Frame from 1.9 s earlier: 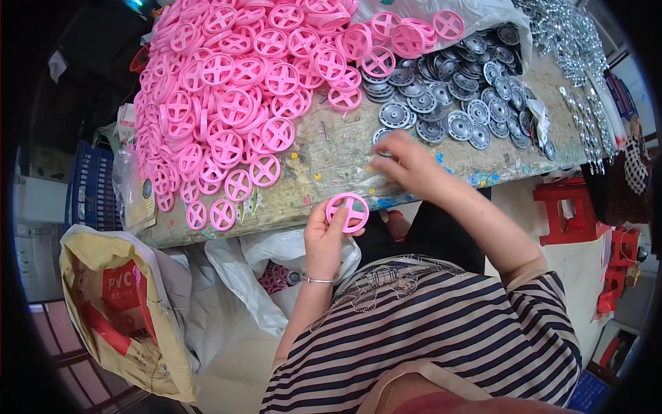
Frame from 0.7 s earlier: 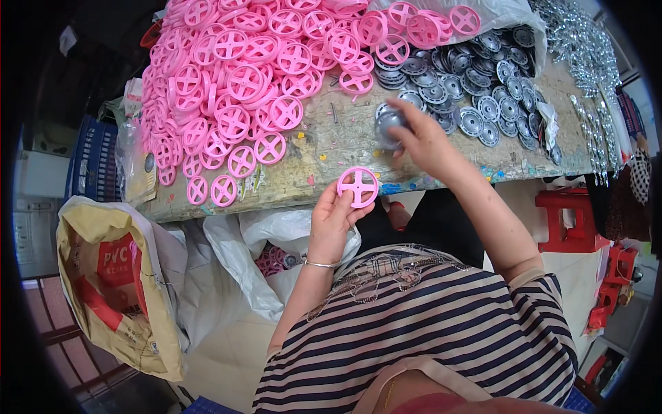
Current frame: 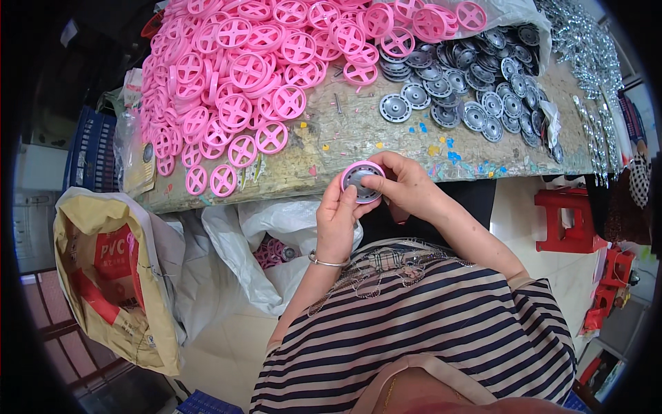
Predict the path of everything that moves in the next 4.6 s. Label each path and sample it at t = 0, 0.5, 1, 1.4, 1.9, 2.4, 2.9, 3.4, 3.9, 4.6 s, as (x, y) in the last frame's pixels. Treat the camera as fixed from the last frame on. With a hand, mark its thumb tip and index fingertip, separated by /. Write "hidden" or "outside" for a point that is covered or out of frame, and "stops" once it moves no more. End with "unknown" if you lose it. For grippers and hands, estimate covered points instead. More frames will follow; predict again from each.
pink plastic wheel: (363, 181) (275, 258) hidden hidden hidden hidden hidden hidden hidden hidden
gray hubcap: (363, 184) (275, 258) hidden hidden hidden hidden hidden hidden hidden hidden
pink plastic wheel: (360, 72) (360, 72) (334, 132) (346, 181) (351, 175) (360, 182) (283, 231) hidden hidden hidden
gray hubcap: (395, 108) (395, 108) (395, 108) (396, 107) (361, 160) (362, 185) (284, 231) hidden hidden hidden
pink plastic wheel: (362, 55) (362, 55) (362, 55) (362, 55) (362, 55) (362, 55) (362, 55) (362, 55) (356, 170) (354, 173)
gray hubcap: (416, 95) (416, 95) (416, 95) (416, 95) (416, 95) (416, 95) (416, 95) (416, 95) (416, 95) (364, 166)
left hand: (352, 188)/(355, 169) (260, 252)/(260, 249) (303, 202)/(305, 182) (334, 181)/(337, 164) (345, 180)/(342, 159) (352, 187)/(352, 166) (266, 229)/(273, 217) (270, 236)/(271, 227) (348, 177)/(348, 159) (348, 182)/(346, 163)
right hand: (366, 182)/(366, 172) (371, 117)/(369, 113) (344, 154)/(344, 140) (391, 122)/(393, 99) (373, 171)/(362, 139) (366, 183)/(363, 174) (381, 141)/(375, 139) (365, 68)/(370, 56) (362, 172)/(362, 165) (370, 170)/(361, 144)

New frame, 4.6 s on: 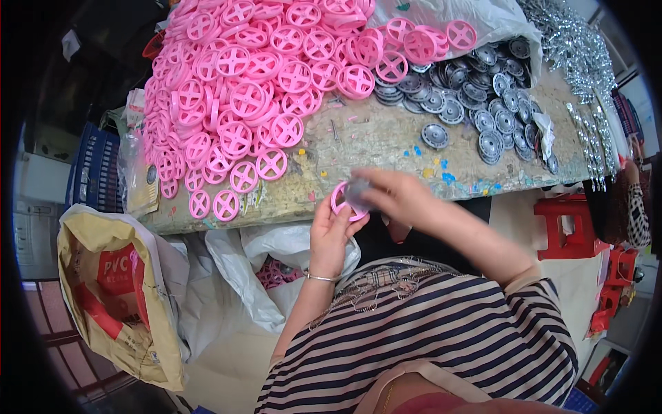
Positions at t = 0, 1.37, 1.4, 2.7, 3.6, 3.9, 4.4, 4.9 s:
pink plastic wheel: (350, 201) (359, 219) (360, 220) hidden hidden hidden hidden hidden
gray hubcap: (359, 194) (359, 217) (359, 218) hidden hidden hidden hidden hidden
pink plastic wheel: (356, 82) (356, 82) (356, 82) (352, 82) (361, 203) (359, 203) (364, 206) (361, 209)
gray hubcap: (434, 136) (434, 136) (434, 136) hidden (433, 138) (414, 143) (366, 208) (360, 215)
left hand: (345, 207)/(343, 188) (342, 218)/(346, 200) (342, 218)/(346, 200) (279, 261)/(279, 252) (344, 200)/(357, 190) (344, 203)/(355, 191) (359, 211)/(360, 190) (367, 217)/(354, 184)
right hand: (366, 196)/(357, 171) (362, 210)/(358, 202) (362, 208)/(359, 202) (353, 90)/(355, 62) (427, 151)/(432, 126) (422, 131)/(417, 123) (368, 208)/(369, 189) (364, 213)/(363, 202)

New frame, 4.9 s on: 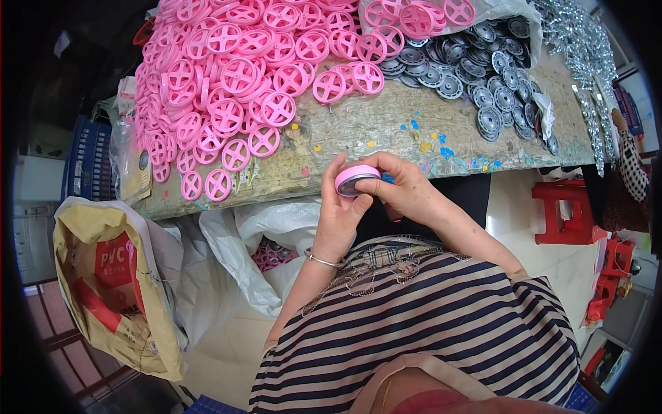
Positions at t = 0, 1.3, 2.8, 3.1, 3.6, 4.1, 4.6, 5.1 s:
pink plastic wheel: (367, 78) (366, 88) (361, 176) (335, 192) hidden hidden hidden hidden
gray hubcap: hidden hidden (362, 178) (335, 194) hidden hidden hidden hidden
pink plastic wheel: hidden hidden (364, 79) (364, 79) (362, 78) (347, 161) (354, 177) (356, 171)
gray hubcap: hidden hidden (423, 79) (423, 79) (423, 79) (423, 79) (416, 84) (360, 171)
left hand: (363, 189)/(349, 156) (278, 225)/(272, 213) (356, 183)/(354, 160) (318, 193)/(323, 177) (261, 245)/(258, 239) (338, 174)/(340, 155) (340, 180)/(350, 168) (350, 179)/(350, 160)
right hand: (360, 185)/(358, 175) (373, 78)/(372, 88) (365, 175)/(360, 165) (381, 146)/(376, 143) (361, 85)/(362, 67) (358, 183)/(346, 163) (418, 88)/(425, 71) (368, 172)/(359, 148)

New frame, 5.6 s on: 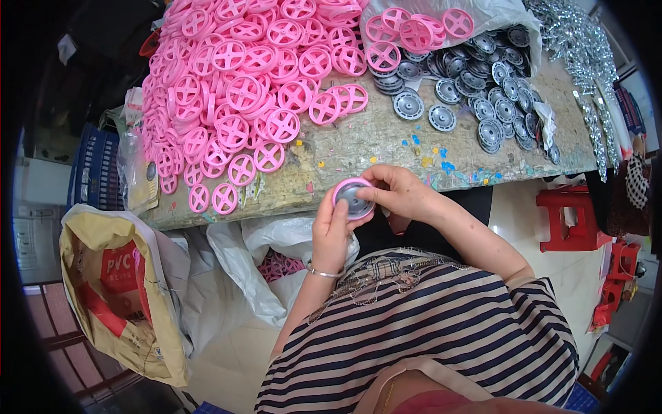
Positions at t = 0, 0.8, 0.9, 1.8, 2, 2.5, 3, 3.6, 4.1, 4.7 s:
pink plastic wheel: (324, 109) (341, 144) (342, 160) (360, 192) (360, 191) (348, 206) hidden hidden hidden hidden
gray hubcap: hidden hidden hidden (365, 176) (360, 192) (349, 208) hidden hidden hidden hidden
pink plastic wheel: (338, 100) (338, 100) (338, 100) (338, 100) (338, 100) (338, 100) (363, 97) (355, 192) (353, 196) (360, 195)
gray hubcap: (409, 106) (409, 106) (409, 106) (409, 106) (409, 106) (409, 106) (409, 106) (409, 106) (413, 98) (360, 197)
left hand: (340, 200)/(346, 184) (298, 226)/(296, 207) (306, 219)/(303, 197) (355, 198)/(350, 176) (358, 199)/(351, 174) (339, 209)/(341, 189) (275, 255)/(256, 245) (347, 192)/(349, 179) (340, 197)/(349, 186) (355, 199)/(355, 179)
right hand: (361, 194)/(359, 187) (341, 155)/(337, 120) (342, 174)/(336, 136) (374, 170)/(369, 156) (367, 185)/(362, 159) (360, 199)/(360, 191) (364, 112)/(362, 87) (384, 154)/(380, 151) (411, 99)/(423, 91) (366, 192)/(361, 179)

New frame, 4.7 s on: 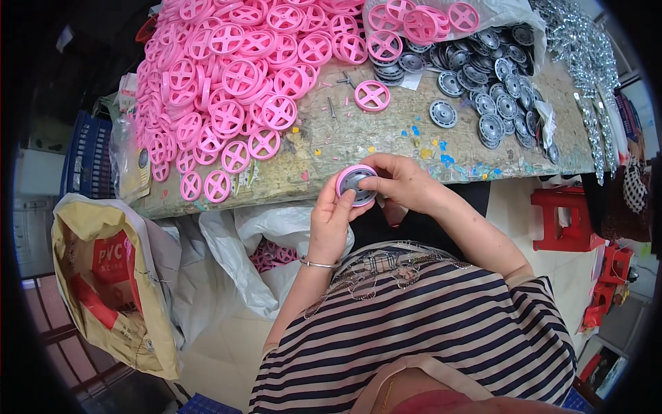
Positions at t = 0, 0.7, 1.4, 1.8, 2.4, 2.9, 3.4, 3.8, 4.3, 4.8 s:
pink plastic wheel: (357, 185) (281, 255) hidden hidden hidden hidden hidden hidden hidden hidden
gray hubcap: (358, 187) (283, 255) hidden hidden hidden hidden hidden hidden hidden hidden
pink plastic wheel: (372, 95) (374, 94) (348, 181) (355, 179) (362, 188) (271, 250) hidden hidden hidden hidden
gray hubcap: (443, 114) (443, 114) (444, 112) (390, 140) (363, 191) (271, 251) hidden hidden hidden hidden
pink plastic wheel: (278, 113) (278, 113) (278, 113) (278, 113) (278, 113) (278, 113) (276, 109) (333, 172) (349, 181) (353, 176)
gray hubcap: hidden hidden hidden (412, 61) (412, 61) (412, 61) (412, 61) (412, 61) (388, 109) (354, 176)
left hand: (351, 190)/(351, 169) (262, 247)/(259, 240) (334, 179)/(346, 169) (346, 182)/(349, 165) (356, 194)/(356, 172) (262, 248)/(261, 241) (267, 236)/(268, 226) (332, 175)/(330, 155) (338, 179)/(345, 167) (346, 180)/(347, 161)
right hand: (363, 182)/(358, 169) (372, 108)/(377, 98) (429, 131)/(433, 118) (396, 147)/(392, 124) (364, 185)/(360, 177) (358, 107)/(359, 101) (283, 126)/(279, 85) (338, 190)/(326, 143) (421, 70)/(417, 57) (363, 170)/(357, 145)

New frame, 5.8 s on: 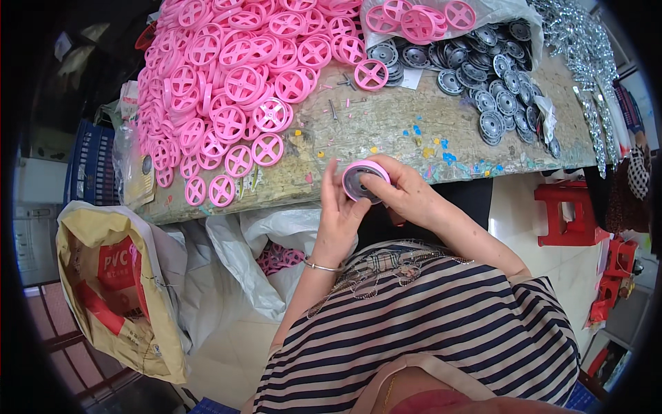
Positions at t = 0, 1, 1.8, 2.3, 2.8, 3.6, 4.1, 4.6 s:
pink plastic wheel: (365, 181) (287, 226) hidden hidden hidden hidden hidden hidden
gray hubcap: (364, 184) (289, 229) hidden hidden hidden hidden hidden hidden
pink plastic wheel: (370, 75) (370, 75) (389, 113) (352, 182) (355, 168) (348, 187) hidden hidden
gray hubcap: hidden hidden (395, 69) (398, 71) (359, 166) (350, 189) hidden hidden
pink plastic wheel: (267, 149) (267, 149) (267, 149) (267, 149) (267, 149) (267, 149) (264, 152) (321, 188)
left hand: (362, 194)/(343, 162) (279, 222)/(284, 209) (322, 195)/(317, 176) (343, 183)/(349, 173) (354, 179)/(351, 158) (340, 193)/(337, 173) (263, 258)/(259, 253) (321, 187)/(317, 174)
right hand: (364, 180)/(358, 171) (365, 139)/(364, 114) (400, 102)/(392, 103) (397, 79)/(395, 63) (366, 160)/(359, 140) (354, 181)/(352, 175) (273, 166)/(268, 145) (328, 169)/(325, 161)

